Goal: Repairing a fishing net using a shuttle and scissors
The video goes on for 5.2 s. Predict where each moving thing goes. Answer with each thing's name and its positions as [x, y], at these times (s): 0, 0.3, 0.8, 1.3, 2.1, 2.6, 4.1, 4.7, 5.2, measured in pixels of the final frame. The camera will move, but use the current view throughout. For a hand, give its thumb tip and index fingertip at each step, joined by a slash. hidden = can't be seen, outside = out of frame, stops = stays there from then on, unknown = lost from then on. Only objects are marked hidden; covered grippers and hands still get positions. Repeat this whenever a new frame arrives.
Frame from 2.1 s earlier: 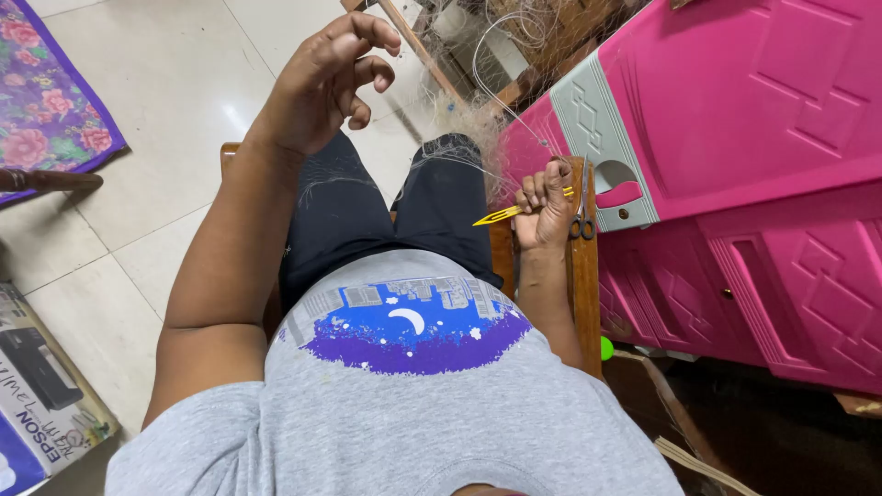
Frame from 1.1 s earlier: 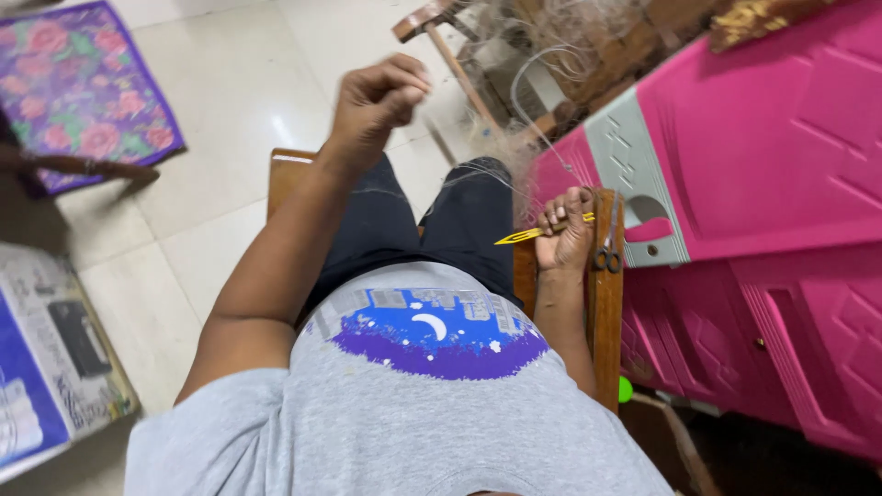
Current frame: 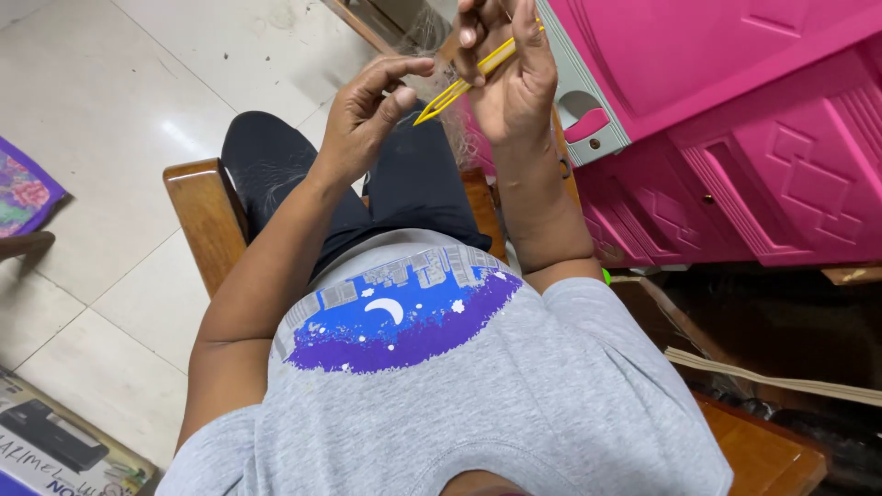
yellow netting shuttle: [477, 72] [461, 64] [422, 76] [418, 70] [347, 65] [392, 81] [604, 34] [658, 42] [615, 58]
translucent nylon fishing net: [448, 103] [432, 96] [407, 62] [390, 63] [408, 102] [417, 117] [417, 98] [419, 100] [429, 104]
left hand: [412, 92]/[429, 66] [414, 92]/[416, 83] [397, 89]/[400, 72] [401, 95]/[387, 46] [339, 55]/[339, 45] [378, 86]/[378, 41] [386, 88]/[387, 81] [386, 90]/[388, 84] [397, 99]/[397, 92]
right hand: [530, 6]/outside outside [519, 22]/outside [502, 14]/outside [523, 69]/[514, 58] [393, 95]/[393, 79] [599, 41]/[616, 18] [645, 54]/[682, 21] [610, 54]/[612, 39]

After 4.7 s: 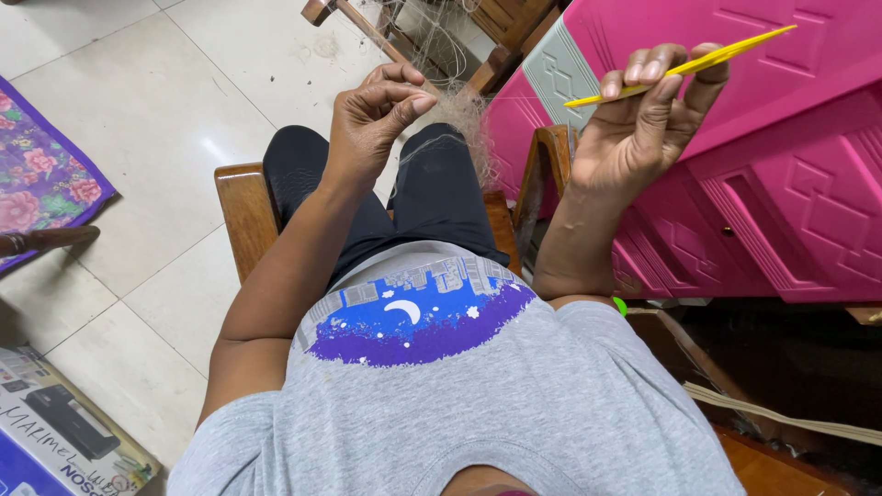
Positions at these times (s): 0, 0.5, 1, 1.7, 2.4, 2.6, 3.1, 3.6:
yellow netting shuttle: [681, 69] [640, 81] [487, 124] [461, 57] [447, 37] [420, 58] [386, 84] [369, 106]
translucent nylon fishing net: [458, 113] [466, 116] [463, 105] [515, 107] [524, 98] [511, 105] [492, 106] [486, 109]
left hand: [429, 103]/[431, 98] [439, 111]/[439, 105] [453, 125]/[454, 118] [379, 80]/[378, 55] [325, 78]/[330, 69] [319, 84]/[326, 79] [303, 87]/[289, 60] [325, 79]/[307, 60]
right hand: [668, 80]/[703, 51] [636, 76]/[638, 64] [458, 119]/[460, 108] [445, 54]/[434, 55] [420, 34]/[413, 37] [377, 58]/[374, 58] [338, 84]/[336, 77] [338, 87]/[336, 72]

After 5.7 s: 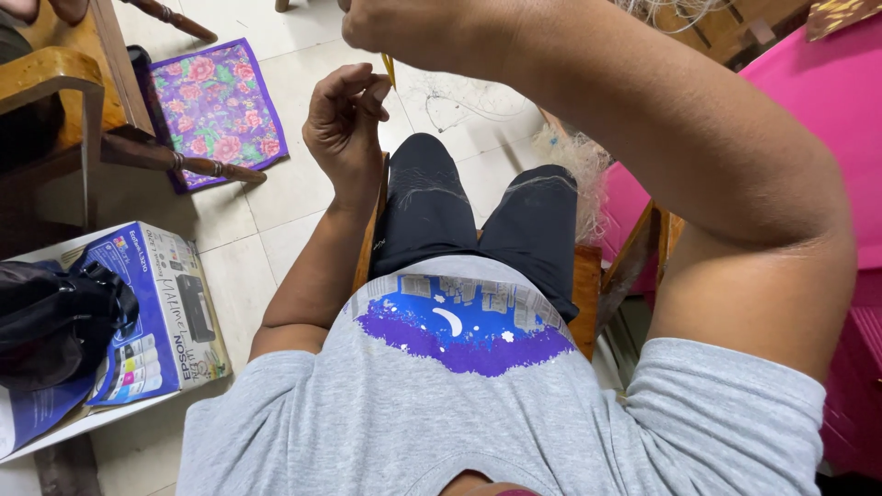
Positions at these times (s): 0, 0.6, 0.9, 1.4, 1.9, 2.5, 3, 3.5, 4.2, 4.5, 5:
yellow netting shuttle: [387, 58] [399, 38] [400, 68] [435, 90] [502, 214] [511, 200] [519, 190] [510, 171] [508, 144] [507, 131] [499, 104]
translucent nylon fishing net: [558, 145] [589, 208] [588, 226] [568, 127] [541, 126] [550, 139] [555, 140] [573, 142] [582, 144] stops
left hand: [374, 90]/[363, 74] [383, 103]/[371, 108] [392, 105]/[374, 111] [417, 108]/[392, 112] [411, 109]/[391, 112] [415, 117]/[401, 117] [430, 127]/[423, 114] [447, 126]/[449, 119] [438, 118]/[441, 115] [432, 126]/[433, 128] [431, 125]/[441, 101]
right hand: [408, 13]/[408, 38] [406, 115]/[404, 119] [413, 123]/[411, 126] [443, 96]/[410, 69] [562, 183]/[595, 130] [435, 194]/[421, 183] [428, 193]/[410, 185] [407, 168]/[392, 159] [459, 149]/[450, 133] [462, 118]/[458, 113] [450, 95]/[445, 92]

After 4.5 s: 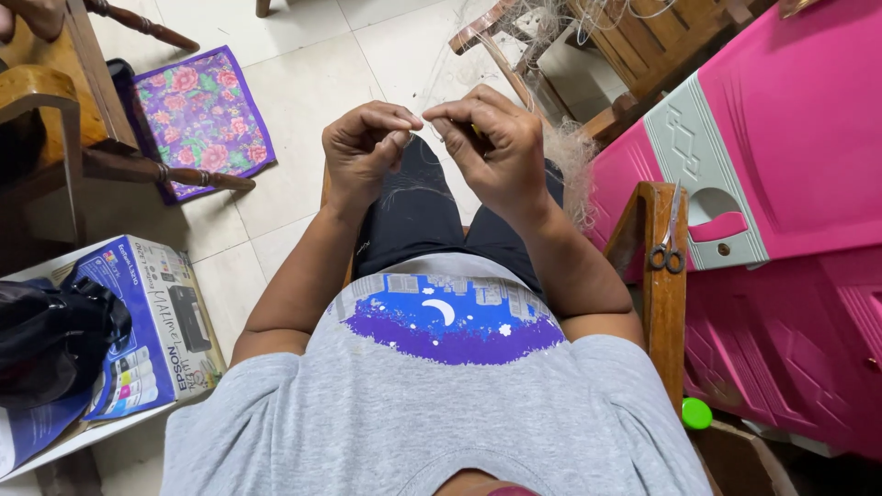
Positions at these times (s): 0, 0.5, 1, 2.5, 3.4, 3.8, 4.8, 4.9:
yellow netting shuttle: [478, 131] [467, 104] [535, 84] hidden hidden hidden hidden hidden
translucent nylon fishing net: [558, 145] [552, 145] [478, 105] [567, 134] [539, 136] [534, 141] [555, 174] [558, 180]
left hand: [406, 128]/[407, 130] [403, 128]/[413, 104] [383, 102]/[391, 105] [392, 89]/[394, 83] [390, 108]/[394, 98] [391, 103]/[391, 100] [362, 102]/[370, 104] [362, 104]/[370, 109]
right hand: [432, 119]/[427, 115] [416, 98]/[412, 95] [485, 54]/[479, 52] [410, 91]/[407, 99] [403, 101]/[401, 106] [396, 108]/[400, 107] [359, 42]/[375, 50] [354, 50]/[375, 58]

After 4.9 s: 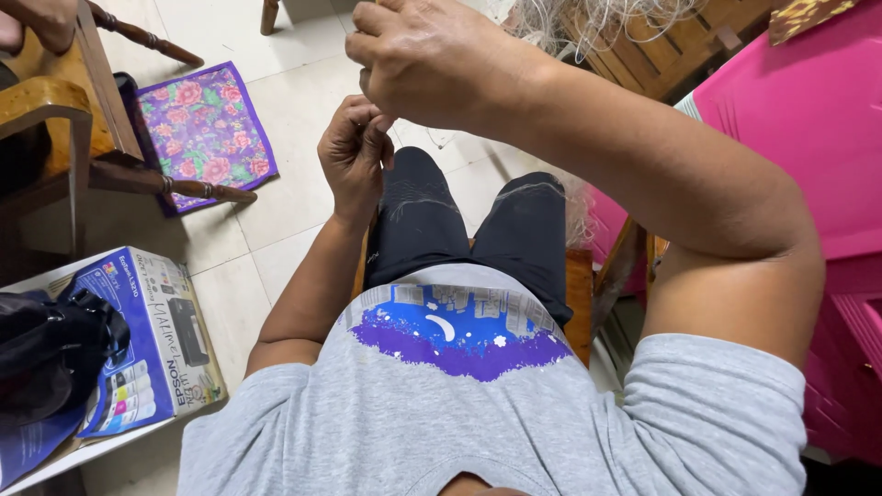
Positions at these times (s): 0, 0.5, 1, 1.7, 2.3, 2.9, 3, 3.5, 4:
yellow netting shuttle: hidden [398, 20] [415, 58] [451, 214] [447, 206] [445, 205] [447, 201] [490, 134] [488, 131]
translucent nylon fishing net: [568, 190] [575, 197] [580, 200] [541, 147] [543, 146] [554, 144] [557, 141] [556, 148] [556, 149]
left hand: [382, 117]/[388, 122] [396, 123]/[404, 126] [396, 124]/[403, 132] [397, 127]/[406, 128] [403, 131]/[415, 132] [430, 141]/[437, 139] [435, 143]/[441, 140] [422, 136]/[425, 137] [422, 142]/[426, 143]
right hand: [377, 67]/[397, 75] [402, 100]/[425, 105] [418, 122]/[403, 125] [452, 214]/[447, 211] [416, 194]/[407, 184] [417, 184]/[403, 174] [418, 181]/[403, 168] [469, 123]/[462, 98] [464, 123]/[468, 116]

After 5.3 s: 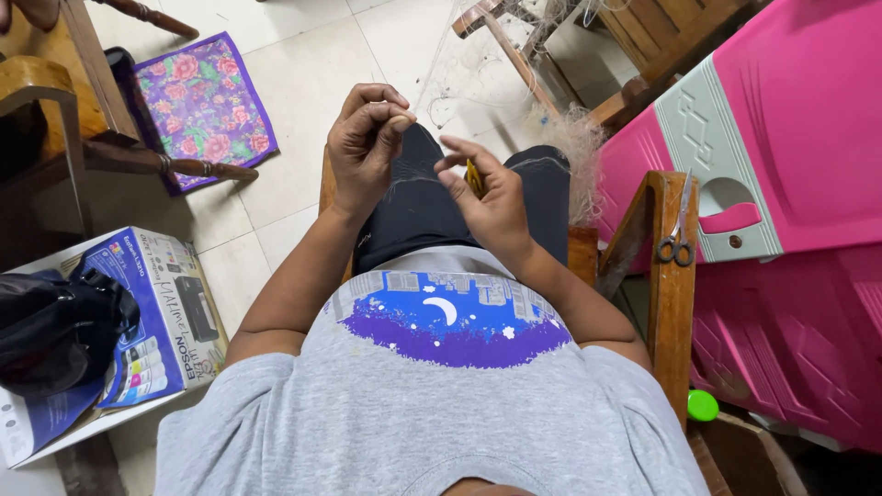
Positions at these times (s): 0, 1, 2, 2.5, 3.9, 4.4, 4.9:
yellow netting shuttle: [473, 176] [444, 192] [616, 101] [498, 86] [450, 206] [530, 217] [491, 202]
translucent nylon fishing net: [537, 124] [547, 129] [457, 91] [559, 132] [546, 127] stops
right hand: [444, 173]/[440, 148] [434, 201]/[405, 142] [485, 138]/[459, 100] [447, 104]/[402, 70] [459, 244]/[454, 245] [510, 292]/[531, 296] [440, 209]/[416, 192]

